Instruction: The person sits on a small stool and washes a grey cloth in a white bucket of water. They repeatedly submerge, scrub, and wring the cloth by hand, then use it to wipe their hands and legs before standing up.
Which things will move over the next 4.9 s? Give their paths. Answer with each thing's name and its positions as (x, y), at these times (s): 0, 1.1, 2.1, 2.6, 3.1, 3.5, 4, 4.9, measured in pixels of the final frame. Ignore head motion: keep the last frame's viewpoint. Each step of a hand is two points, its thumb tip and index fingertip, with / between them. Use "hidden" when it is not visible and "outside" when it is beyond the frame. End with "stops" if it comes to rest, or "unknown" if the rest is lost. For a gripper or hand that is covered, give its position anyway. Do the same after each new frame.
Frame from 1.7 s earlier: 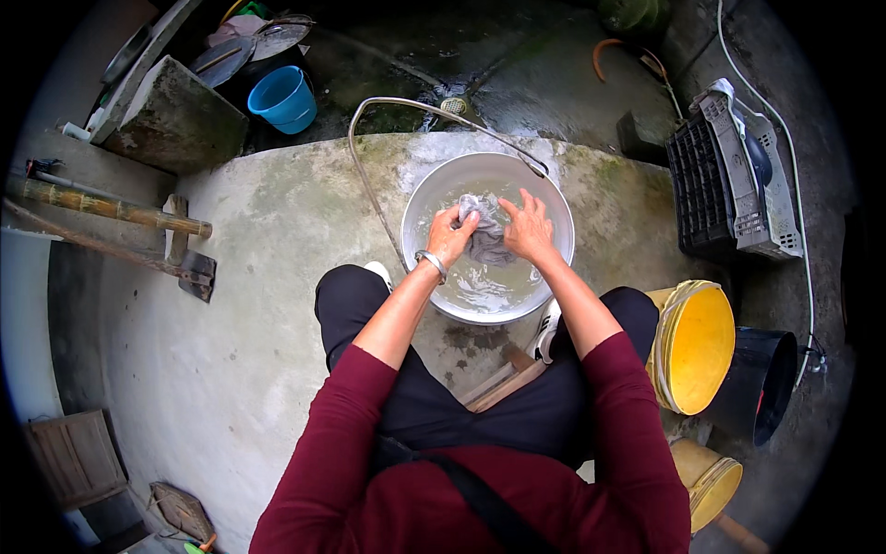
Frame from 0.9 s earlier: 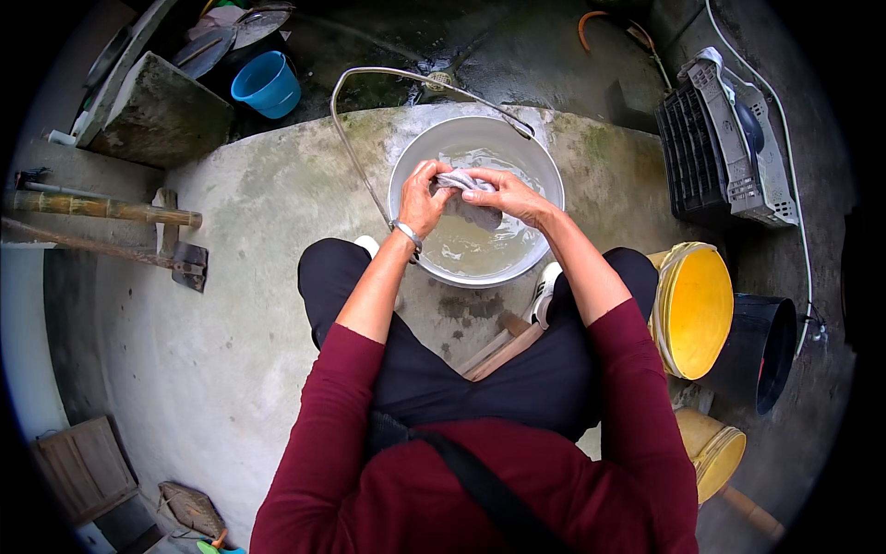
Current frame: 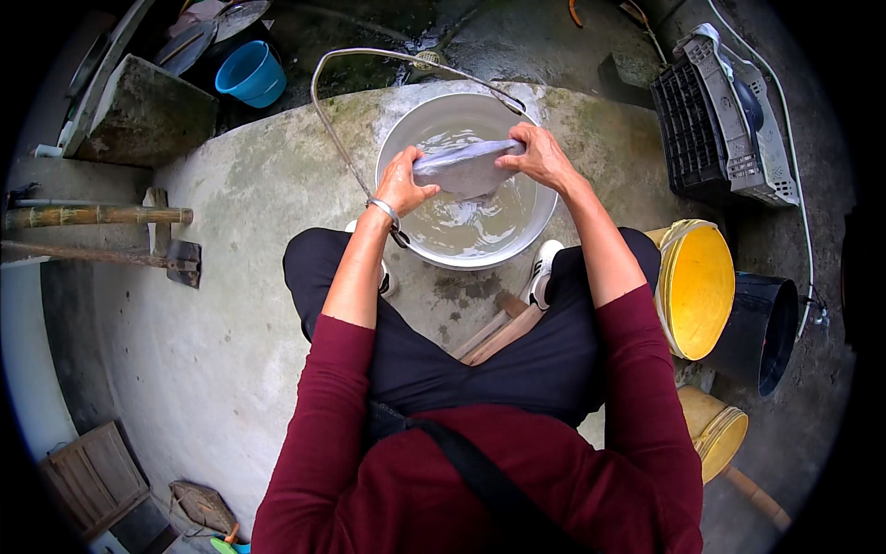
grey cloth: (468, 168) (464, 156) (467, 206) (472, 168) (450, 147) (466, 190) (468, 176) (443, 200)
left hand: (432, 181)/(422, 163) (402, 151)/(388, 143) (451, 245)/(452, 229) (408, 131)/(399, 121) (431, 142)/(427, 139) (454, 224)/(457, 218) (470, 165)/(463, 155) (430, 183)/(412, 165)
right hand: (503, 168)/(508, 147) (530, 111)/(532, 103) (492, 234)/(485, 225) (524, 110)/(527, 103) (479, 125)/(480, 119) (479, 221)/(478, 217) (459, 167)/(464, 138) (483, 201)/(478, 187)

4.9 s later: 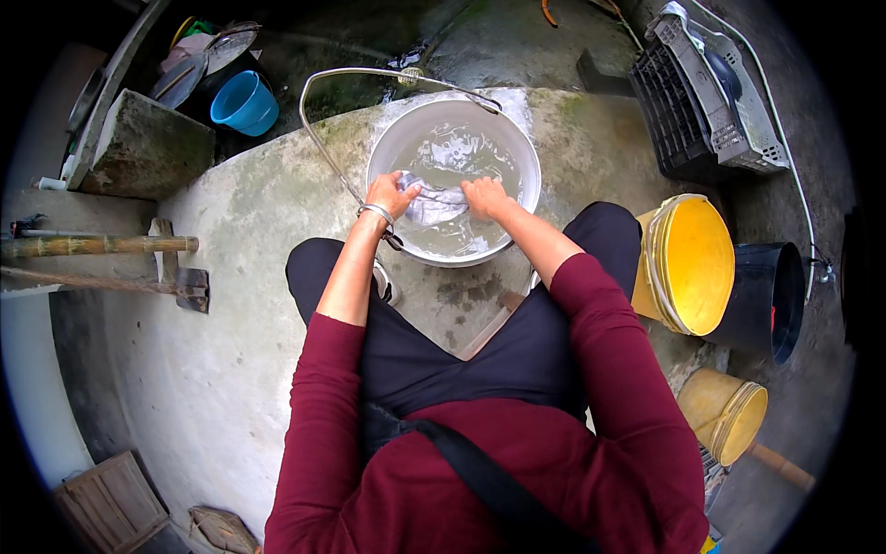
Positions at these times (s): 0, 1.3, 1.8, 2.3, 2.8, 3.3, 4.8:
grey cloth: (433, 204) (432, 169) (449, 169) (444, 169) (454, 170) (453, 175) (450, 185)
left hand: (419, 187)/(401, 173) (398, 160)/(434, 157) (426, 161)/(458, 171) (429, 151)/(468, 149) (465, 168)/(477, 179) (461, 199)/(438, 165) (462, 200)/(446, 201)
right hand: (472, 201)/(467, 189) (439, 171)/(403, 132) (461, 118)/(465, 97) (447, 116)/(444, 126) (441, 114)/(444, 107) (448, 132)/(466, 132) (440, 137)/(432, 135)

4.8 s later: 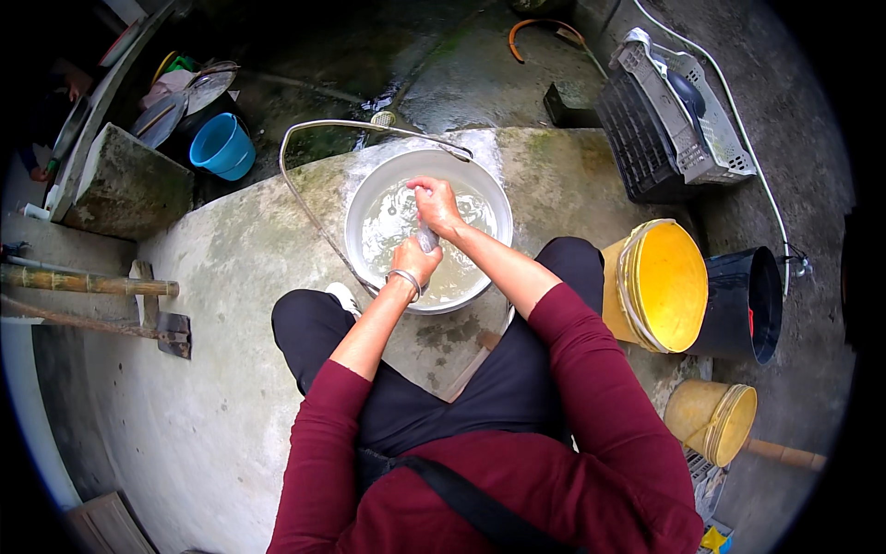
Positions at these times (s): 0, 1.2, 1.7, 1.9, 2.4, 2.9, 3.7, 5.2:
grey cloth: (426, 234) (445, 224) (437, 212) (432, 219) (427, 233) (428, 208) (446, 228) (428, 239)
left hand: (438, 248)/(423, 250) (423, 238)/(471, 218) (450, 229)/(461, 230) (450, 235)/(445, 246) (442, 243)/(428, 245) (442, 228)/(432, 217) (435, 241)/(473, 229) (440, 249)/(433, 250)
right hand: (415, 187)/(407, 185) (465, 153)/(416, 113) (415, 147)/(401, 154) (406, 164)/(401, 169) (406, 176)/(406, 183) (427, 140)/(416, 154) (462, 142)/(411, 137) (407, 182)/(406, 197)

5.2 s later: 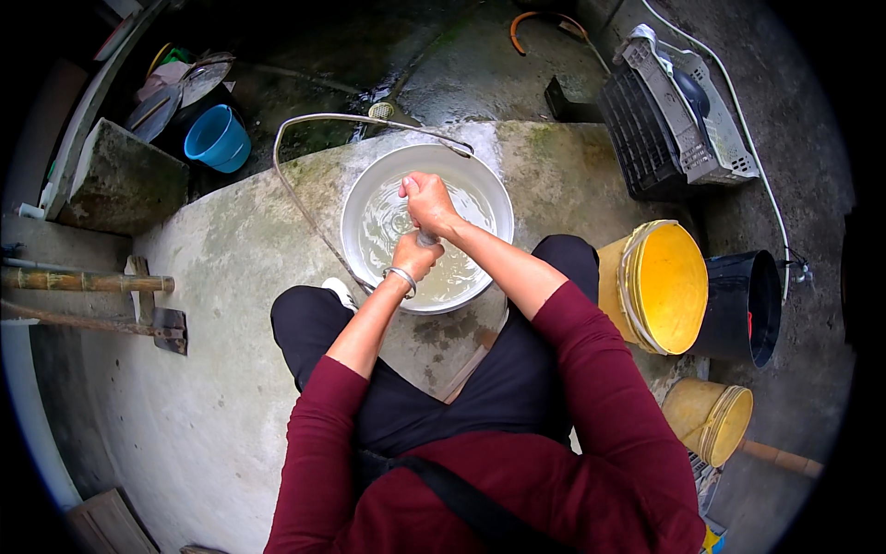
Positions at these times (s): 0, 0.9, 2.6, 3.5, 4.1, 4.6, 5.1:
grey cloth: (426, 237) (435, 216) (410, 264) (430, 222) (443, 221) (447, 229) (429, 260)
left hand: (438, 247)/(431, 247) (411, 220)/(447, 231) (422, 235)/(424, 248) (448, 227)/(426, 212) (419, 229)/(456, 248) (447, 240)/(470, 241) (446, 247)/(440, 257)
right hand: (405, 178)/(404, 194) (490, 145)/(384, 111) (382, 238)/(385, 236) (413, 156)/(410, 175) (506, 140)/(385, 119) (428, 155)/(410, 180) (398, 231)/(400, 231)

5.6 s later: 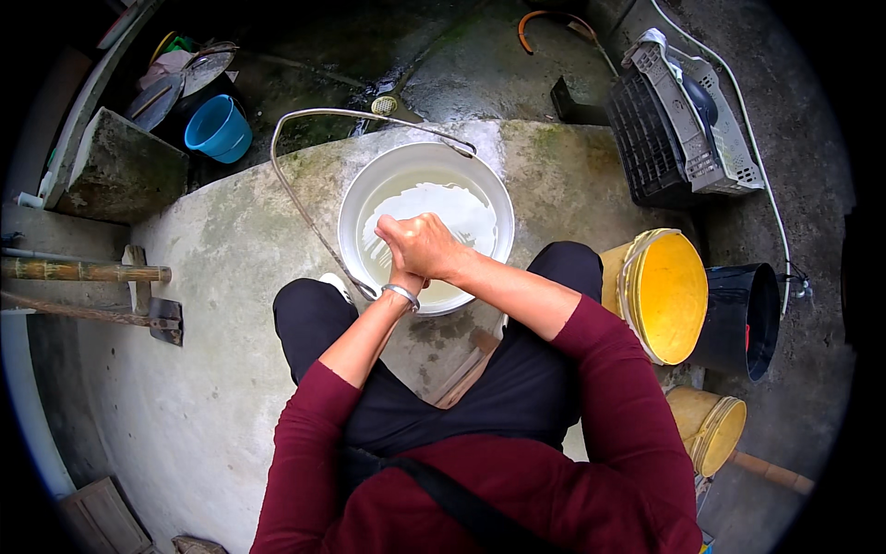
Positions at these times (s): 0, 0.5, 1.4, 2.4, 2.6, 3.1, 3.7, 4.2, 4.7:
grey cloth: (411, 260) (412, 245) (410, 238) (422, 215) (439, 223) (423, 220) (425, 217) (454, 225) (441, 227)
left hand: (419, 231)/(426, 244) (421, 226)/(426, 240) (421, 225)/(427, 242) (439, 238)/(421, 236) (431, 228)/(441, 231) (409, 216)/(431, 212) (370, 198)/(395, 200) (399, 215)/(386, 194) (413, 224)/(410, 204)
right hand: (382, 237)/(389, 233) (382, 214)/(390, 211) (381, 202)/(388, 198) (415, 205)/(436, 184) (460, 179)/(459, 173) (438, 196)/(433, 181) (432, 212)/(437, 219) (462, 188)/(447, 200) (437, 202)/(432, 206)

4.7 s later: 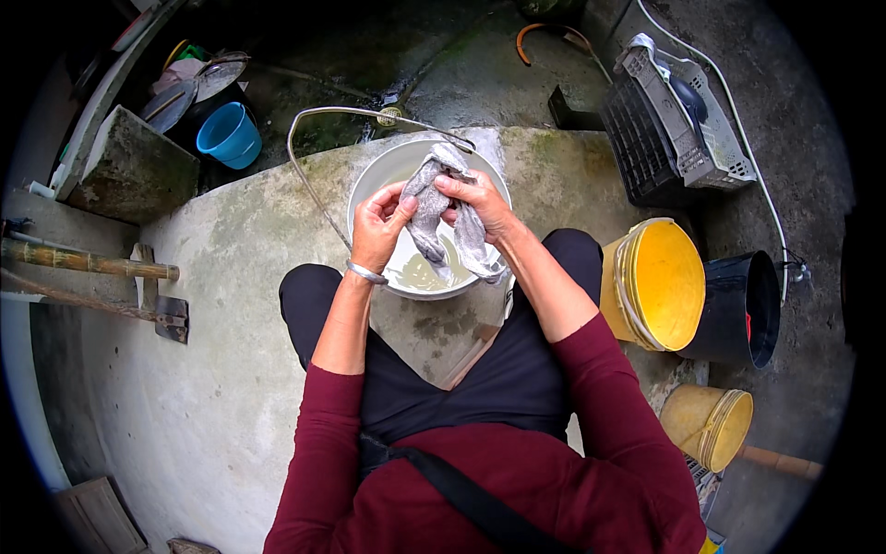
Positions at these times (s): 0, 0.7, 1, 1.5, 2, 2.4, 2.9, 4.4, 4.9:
grey cloth: (443, 205) (414, 206) (411, 213) (344, 261) (266, 269) (224, 276) (217, 278) (294, 273) (189, 303)
left hand: (417, 201)/(415, 187) (376, 182)/(373, 177) (370, 185)/(363, 177) (299, 250)/(292, 238) (242, 283)/(224, 262) (163, 312)/(153, 296) (123, 330)/(114, 315) (268, 273)/(276, 262) (216, 259)/(203, 237)
right hand: (439, 180)/(435, 186) (434, 200)/(414, 174) (455, 203)/(420, 187) (364, 255)/(375, 268) (286, 297)/(288, 253) (270, 262)/(268, 249) (285, 196)/(290, 189) (186, 230)/(186, 231) (247, 385)/(228, 378)

